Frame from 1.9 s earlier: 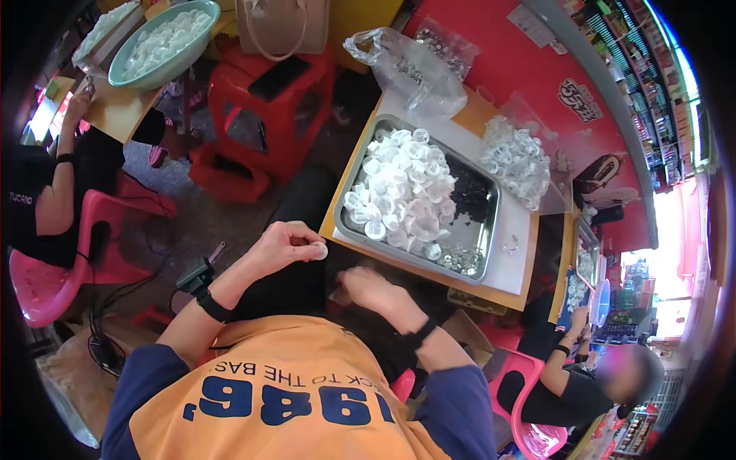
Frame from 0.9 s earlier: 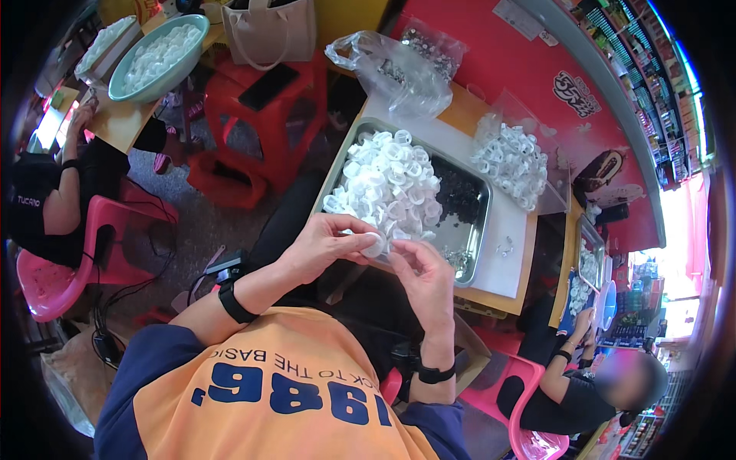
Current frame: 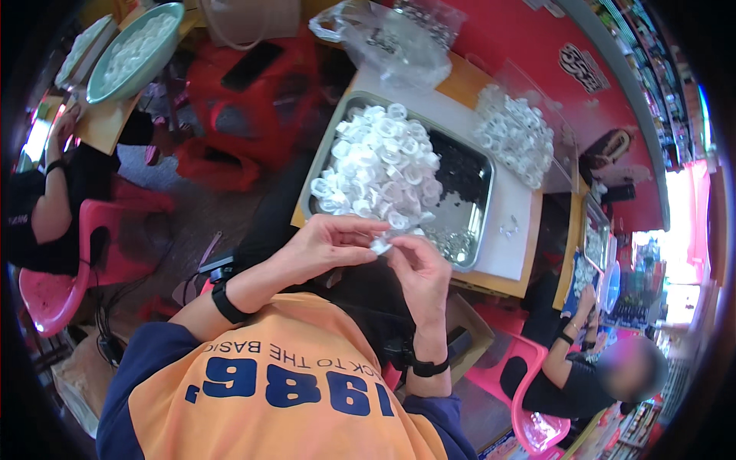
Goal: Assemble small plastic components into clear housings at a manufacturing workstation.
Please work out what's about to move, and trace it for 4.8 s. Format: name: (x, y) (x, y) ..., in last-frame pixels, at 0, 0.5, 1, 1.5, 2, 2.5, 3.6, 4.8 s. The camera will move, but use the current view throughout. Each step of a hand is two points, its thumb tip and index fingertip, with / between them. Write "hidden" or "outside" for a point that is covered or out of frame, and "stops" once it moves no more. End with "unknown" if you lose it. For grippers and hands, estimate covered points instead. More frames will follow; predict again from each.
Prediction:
translucent white plastic housing: (381, 245) (372, 248) (370, 246) (414, 237) (404, 240) (381, 245) (376, 248) (381, 240)
small metal clip: hidden hidden (462, 222) (425, 237) (409, 238) (394, 243) (387, 250) (381, 240)
left hand: (371, 254)/(385, 229) (362, 239)/(376, 237) (363, 235)/(375, 233) (401, 230)/(406, 236) (397, 234)/(398, 236) (388, 229)/(387, 237) (368, 243)/(389, 230) (368, 242)/(380, 225)
right hand: (396, 246)/(398, 237) (453, 227)/(455, 225) (458, 221)/(455, 222) (434, 238)/(430, 228) (413, 242)/(415, 231) (399, 247)/(403, 240) (394, 255)/(398, 247) (384, 253)/(384, 243)

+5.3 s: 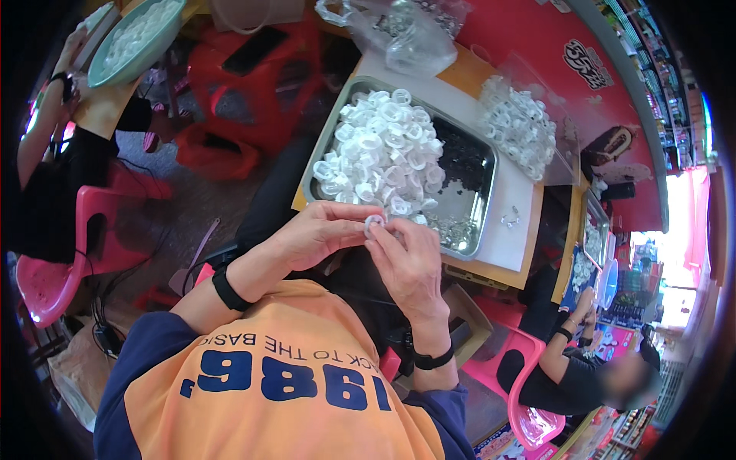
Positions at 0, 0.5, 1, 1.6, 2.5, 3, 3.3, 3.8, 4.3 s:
translucent white plastic housing: (375, 225) (370, 228) (374, 230) (377, 244) (372, 249) (375, 247) (376, 243) (375, 236) (381, 226)
small black plastic insert: hidden hidden (445, 209) (380, 235) (377, 239) (376, 241) (377, 237) (373, 232) hidden
left hand: (362, 223)/(378, 210) (360, 222)/(376, 210) (360, 214)/(377, 211) (362, 219)/(381, 225) (367, 228)/(378, 232) (365, 229)/(380, 233) (368, 230)/(373, 230) (366, 233)/(364, 229) (361, 235)/(369, 223)
right hand: (374, 241)/(375, 224) (461, 195)/(464, 190) (444, 211)/(444, 206) (388, 242)/(393, 233) (385, 247)/(384, 235) (380, 242)/(384, 229) (380, 238)/(382, 231) (377, 235)/(380, 229) (381, 234)/(388, 228)

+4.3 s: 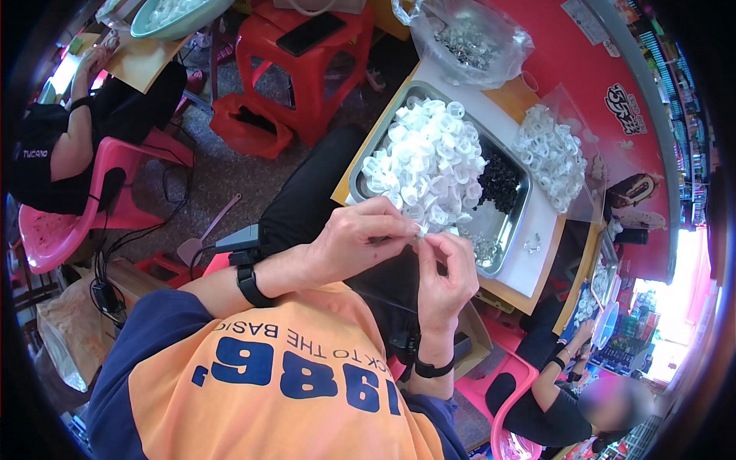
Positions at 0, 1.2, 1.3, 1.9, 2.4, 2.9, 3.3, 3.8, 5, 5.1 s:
translucent white plastic housing: (420, 231) (604, 172) (589, 174) hidden hidden hidden hidden hidden hidden hidden
translucent white plastic housing: hidden (462, 241) (462, 241) (460, 234) (460, 250) (461, 239) (449, 246) (438, 249) (444, 252) (445, 252)
left hand: (401, 238)/(412, 227) (389, 220)/(395, 212) (390, 218)/(396, 210) (400, 228)/(404, 222) (435, 240)/(444, 223) (428, 235)/(428, 233) (419, 241)/(417, 233) (414, 239)/(421, 233) (433, 236)/(432, 239) (433, 237)/(431, 239)
right hand: (420, 240)/(429, 235) (608, 172)/(608, 173) (601, 175)/(601, 175) (447, 235)/(458, 227) (450, 237)/(443, 229) (442, 245)/(449, 239) (427, 251)/(431, 242) (467, 230)/(467, 225) (443, 249)/(442, 241) (441, 251)/(442, 242)

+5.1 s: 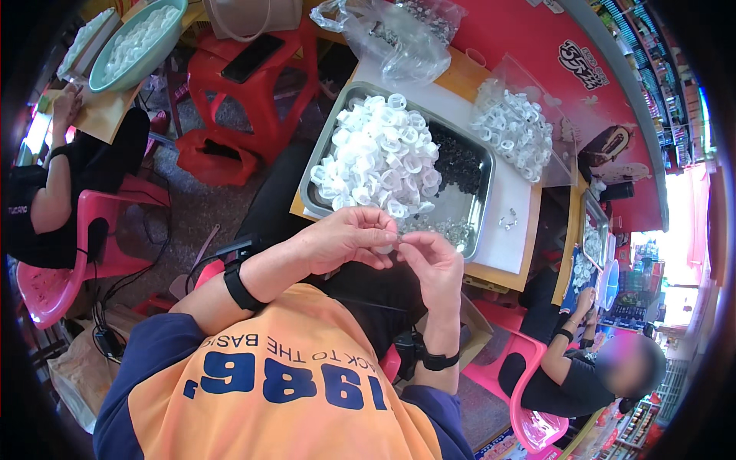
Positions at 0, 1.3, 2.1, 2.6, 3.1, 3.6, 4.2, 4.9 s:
translucent white plastic housing: (384, 244) (387, 235) (384, 238) (384, 239) (377, 240) (370, 237) (377, 243) (375, 241)
small metal clip: (398, 238) (403, 239) (385, 236) (384, 237) (376, 239) (375, 239) (379, 243) (380, 243)
small black plastic insert: hidden hidden hidden hidden hidden (457, 204) (450, 225) (445, 231)
left hand: (390, 231)/(391, 233) (379, 225)/(398, 218) (376, 231)/(392, 225) (375, 228)/(390, 225) (364, 222)/(380, 227) (364, 219)/(380, 226) (369, 226)/(385, 232) (369, 221)/(386, 229)
right hand: (404, 243)/(403, 235) (404, 247)/(409, 238) (388, 246)/(390, 242) (385, 248)/(389, 236) (443, 198)/(445, 194) (459, 203)/(455, 201) (453, 228)/(451, 216) (451, 235)/(448, 226)

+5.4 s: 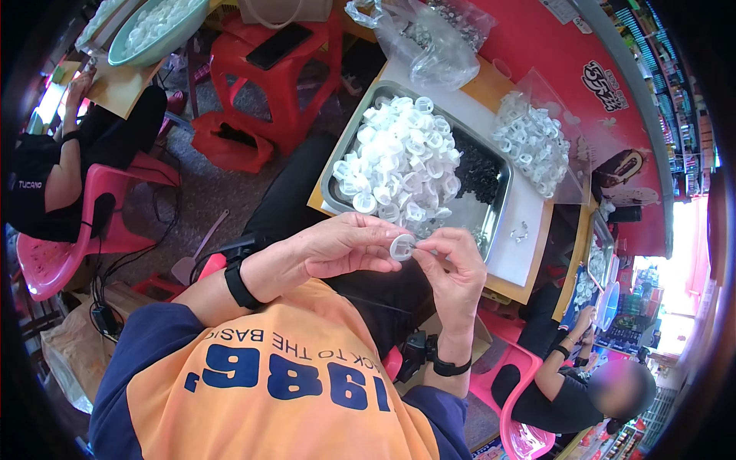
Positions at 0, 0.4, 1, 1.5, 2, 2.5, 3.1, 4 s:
small black plastic insert: (412, 246) (403, 247) (396, 239) hidden hidden hidden hidden hidden
left hand: (391, 224)/(407, 234) (390, 232)/(406, 239) (387, 225)/(401, 230) (389, 239)/(394, 231) (392, 244)/(394, 237) (391, 251)/(401, 240) (394, 252)/(403, 245) (394, 264)/(406, 254)
right hand: (415, 250)/(422, 241) (408, 252)/(414, 243) (400, 245)/(405, 234) (403, 244)/(408, 238) (406, 245)/(414, 243) (405, 254)/(417, 252) (411, 257)/(419, 257) (410, 258)/(426, 257)

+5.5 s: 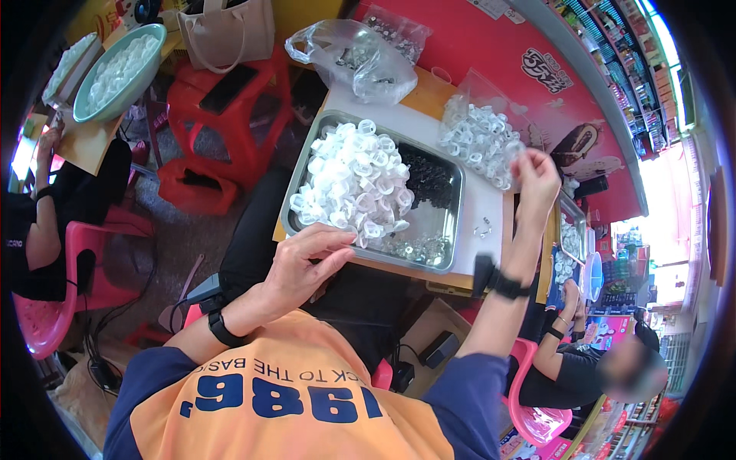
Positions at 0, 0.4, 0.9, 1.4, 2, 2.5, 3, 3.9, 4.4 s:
translucent white plastic housing: (401, 225) (401, 225) (416, 222) (388, 243) (361, 265) (357, 263) (359, 260) (363, 256) (353, 258)
small metal clip: hidden hidden hidden hidden hidden hidden (429, 225) (374, 250) (364, 253)
left hand: (348, 254)/(351, 237) (332, 238)/(336, 226) (357, 246)/(361, 242) (362, 235)/(373, 234) (358, 262)/(366, 255) (349, 260)/(360, 251) (350, 255)/(361, 250) (357, 245)/(365, 245) (355, 243)/(357, 248)
right hand: (520, 153)/(519, 151) (427, 212)/(426, 201) (420, 226)/(419, 221) (399, 247)/(399, 241) (402, 249)/(401, 242) (412, 233)/(413, 228) (427, 223)/(424, 220) (381, 250)/(376, 244) (370, 259)/(371, 248)

